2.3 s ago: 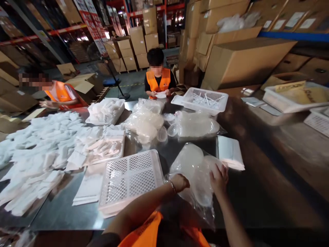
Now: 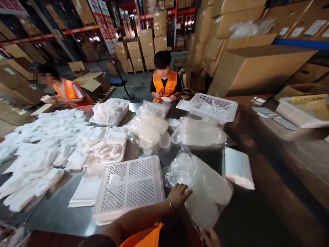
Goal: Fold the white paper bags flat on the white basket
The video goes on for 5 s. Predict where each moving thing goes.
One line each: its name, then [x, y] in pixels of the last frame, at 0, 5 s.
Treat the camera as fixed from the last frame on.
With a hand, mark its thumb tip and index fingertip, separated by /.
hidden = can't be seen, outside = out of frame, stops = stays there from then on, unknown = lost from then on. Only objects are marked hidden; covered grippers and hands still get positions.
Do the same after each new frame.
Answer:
clear plastic bag of translucent pads: [198, 185] [178, 179]
left hand: [189, 199]/[193, 192] [108, 184]/[111, 182]

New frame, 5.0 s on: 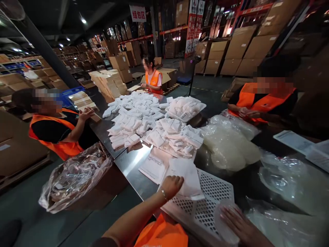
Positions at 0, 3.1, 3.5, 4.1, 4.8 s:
white paper bag: [184, 178] [197, 197] [198, 196] [196, 199] [199, 186]
left hand: [179, 182]/[180, 181] [174, 194]/[172, 200] [179, 194]/[192, 194] [179, 198]/[190, 201] [185, 179]/[184, 187]

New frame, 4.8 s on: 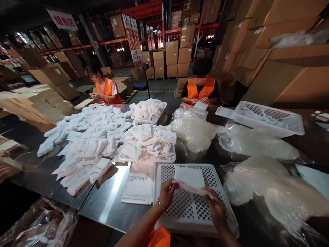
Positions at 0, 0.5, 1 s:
left hand: [176, 181]/[177, 189] [174, 178]/[176, 184] [173, 178]/[174, 181]
right hand: [207, 194]/[202, 193] [206, 186]/[204, 191] [205, 187]/[205, 190]

